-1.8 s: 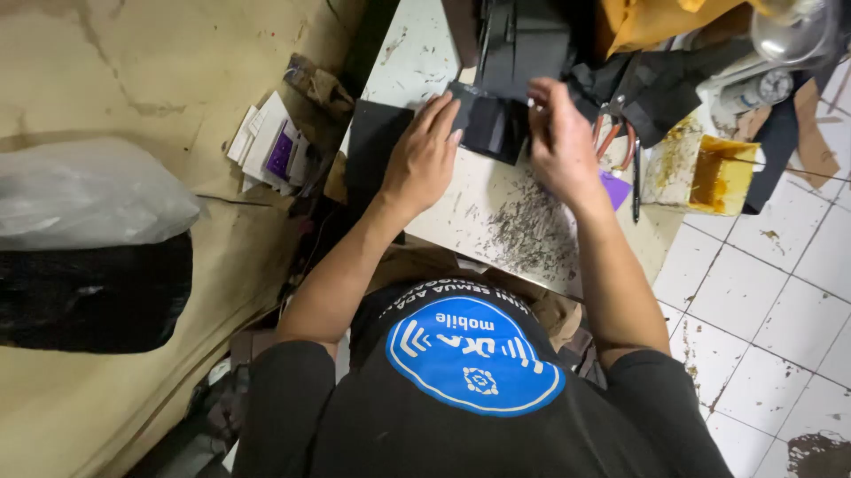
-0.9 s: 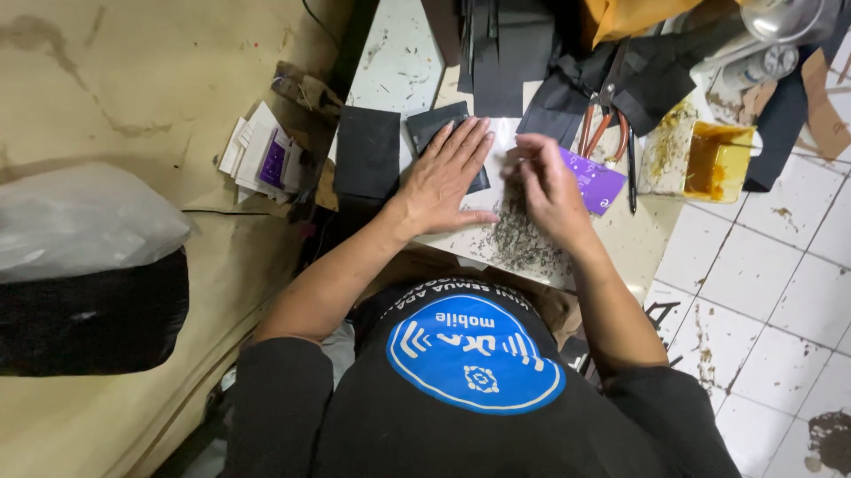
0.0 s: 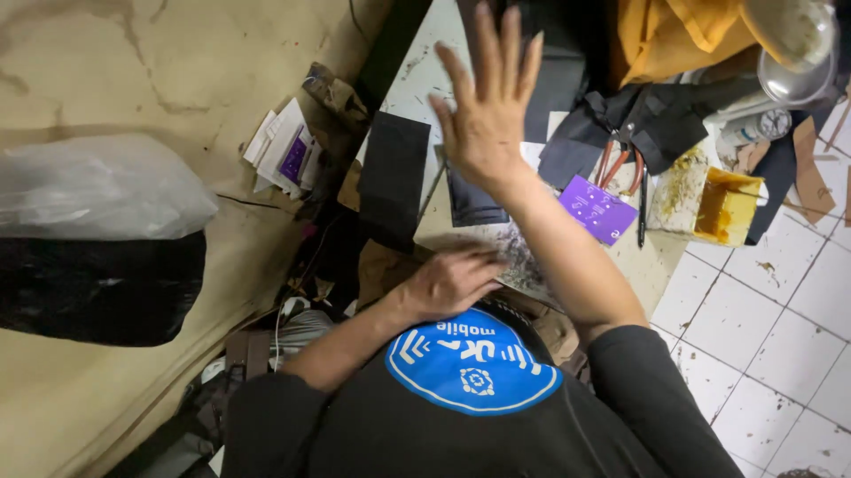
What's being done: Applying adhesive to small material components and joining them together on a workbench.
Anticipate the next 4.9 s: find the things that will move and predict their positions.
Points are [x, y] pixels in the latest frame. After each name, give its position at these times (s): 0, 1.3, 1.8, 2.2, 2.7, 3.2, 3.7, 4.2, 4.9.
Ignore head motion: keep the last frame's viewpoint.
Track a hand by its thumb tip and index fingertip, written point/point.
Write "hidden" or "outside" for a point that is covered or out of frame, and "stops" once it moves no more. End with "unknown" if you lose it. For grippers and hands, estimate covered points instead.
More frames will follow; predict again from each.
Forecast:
black leather wallet panel: [475, 199] [490, 211] [514, 213] [505, 219] [511, 222] stops
purple plastic card: [597, 210] [598, 209] [610, 223] [606, 231] [581, 234] [579, 223] [567, 237] [565, 236] [551, 226]
left hand: [499, 286]/[511, 262] [473, 199]/[456, 169] [508, 190]/[505, 180] [519, 209]/[524, 191] [531, 207]/[546, 192] [534, 204]/[549, 192] [542, 201]/[548, 201] [546, 203]/[550, 203] [541, 199]/[544, 190]
right hand: [430, 96]/[436, 46] [583, 204]/[600, 178] [612, 226]/[633, 201] [600, 237]/[633, 210] [590, 234]/[594, 226] [592, 219]/[595, 207] [575, 230]/[571, 219] [574, 228]/[565, 217] [574, 248]/[558, 219]

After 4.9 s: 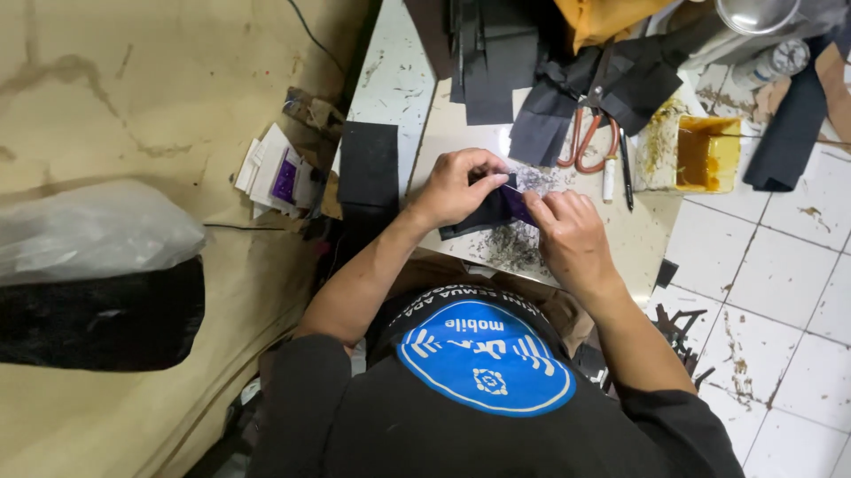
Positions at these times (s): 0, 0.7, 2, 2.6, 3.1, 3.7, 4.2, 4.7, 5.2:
black leather wallet panel: [479, 210] [470, 209] [490, 203] [482, 201] [487, 195] [488, 198] [477, 198] stops
white glue applicator stick: [609, 179] [609, 179] [609, 179] [621, 186] [757, 151] [721, 152] [614, 186] [500, 169] [501, 189]
left hand: [506, 179]/[508, 170] [505, 173]/[505, 175] [513, 178]/[507, 177] [509, 176]/[508, 165] [489, 219]/[486, 170] [488, 215]/[488, 182] [479, 214]/[481, 183] stops
right hand: [550, 223]/[527, 196] [546, 209]/[527, 191] [538, 193]/[522, 182] [606, 193]/[609, 186] [742, 155]/[744, 139] [732, 147]/[728, 127] [625, 187]/[617, 159] [506, 164]/[500, 146] [510, 187]/[500, 172]

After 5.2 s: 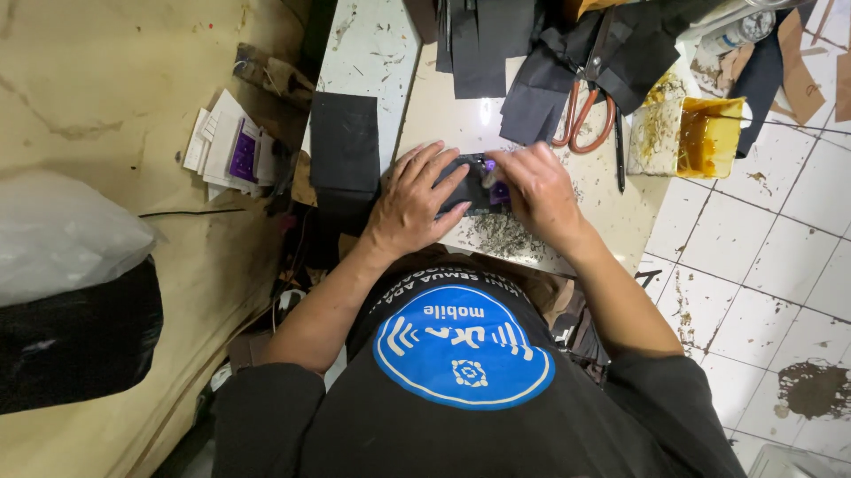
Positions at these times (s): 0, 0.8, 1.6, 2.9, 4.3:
white glue applicator stick: [493, 177] [482, 181] [483, 159] [481, 175] [485, 211]
right hand: [501, 173]/[491, 156] [497, 179]/[478, 165] [492, 156]/[480, 138] [503, 179]/[485, 164] [503, 207]/[483, 198]

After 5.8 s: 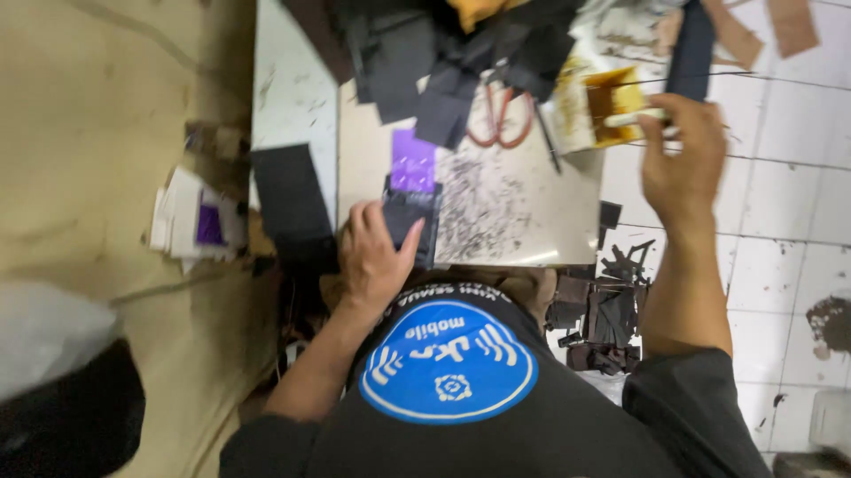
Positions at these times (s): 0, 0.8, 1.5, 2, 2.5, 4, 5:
black leather wallet panel: [411, 222] [436, 220] stops
white glue applicator stick: [634, 118] [605, 146] [464, 197] [493, 215] [444, 207] [540, 164] [538, 160]
black fabric lining piece: hidden hidden hidden hidden hidden [440, 111] [461, 108]
left hand: [420, 221]/[384, 204] [435, 256]/[411, 223] [399, 208]/[398, 179] [400, 208]/[400, 183] [395, 205]/[394, 191] [375, 136]/[376, 115] [453, 118]/[453, 111]
right hand: [646, 114]/[648, 104] [614, 138]/[604, 124] [465, 186]/[458, 175] [491, 209]/[481, 196] [443, 210]/[430, 197] [542, 171]/[552, 177] [529, 179]/[528, 178]

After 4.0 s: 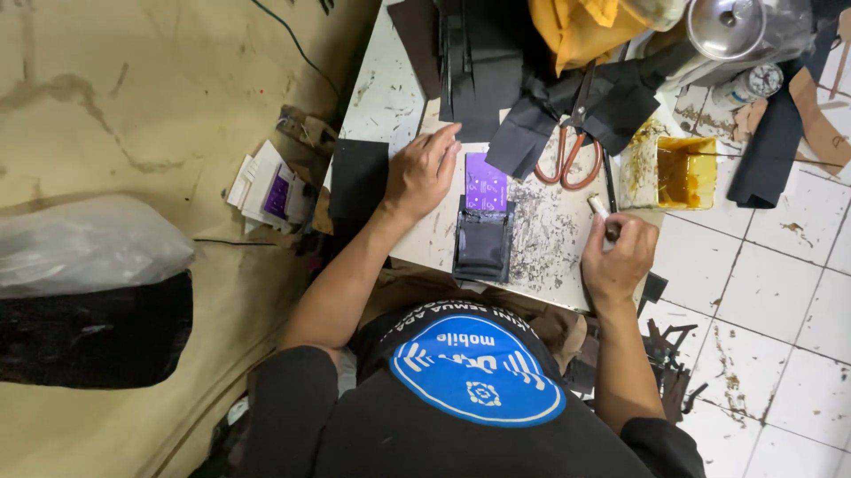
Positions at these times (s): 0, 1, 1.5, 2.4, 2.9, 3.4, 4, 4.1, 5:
black fabric lining piece: [519, 138] [538, 138] [569, 127] [488, 254] [483, 251] [482, 260] [481, 258] [481, 259] [479, 266]
left hand: [453, 147]/[459, 128] [530, 146]/[531, 139] [533, 169]/[534, 158] [475, 239]/[467, 244] [472, 220]/[463, 228] [476, 225]/[467, 229] [476, 213]/[467, 221] stops
right hand: [601, 215]/[610, 223] [588, 219]/[587, 218] [574, 100]/[572, 104] [508, 239]/[518, 237] [503, 217]/[503, 208] [503, 226]/[501, 214] [505, 215]/[503, 204] stops

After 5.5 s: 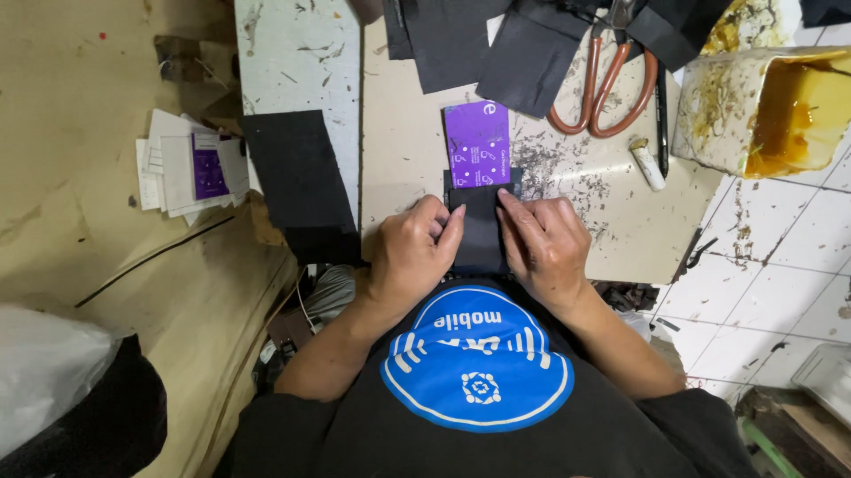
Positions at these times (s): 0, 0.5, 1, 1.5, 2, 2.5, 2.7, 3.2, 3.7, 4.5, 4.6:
black leather wallet panel: [481, 214] [481, 214] [481, 214] [481, 214] [481, 214] [481, 214] [481, 214] [481, 214] [481, 214] [429, 210] [425, 206]
purple plastic card: [477, 145] [477, 145] [477, 145] [477, 145] [477, 145] [477, 145] [477, 145] [477, 145] [477, 145] [438, 149] [436, 156]
black fabric lining piece: [479, 230] [482, 227] [483, 228] [477, 239] [477, 239] [477, 239] [477, 239] [477, 239] [477, 239] [422, 227] [420, 222]
left hand: [462, 211]/[444, 225] [465, 236]/[456, 200] [472, 243]/[461, 203] [469, 242]/[463, 205] [466, 237]/[462, 203] [391, 256]/[377, 238] [372, 270]/[358, 254] [374, 286]/[360, 267] [403, 288]/[378, 252] [432, 218]/[393, 168] [415, 217]/[372, 170]
right hand: [502, 212]/[500, 197] [501, 212]/[497, 195] [542, 220]/[543, 201] [477, 213]/[507, 162] [530, 174]/[592, 124] [487, 150]/[499, 114] [381, 201]/[382, 140] [395, 258]/[402, 189] [618, 278]/[547, 170] [496, 207]/[493, 162] [470, 198]/[480, 146]

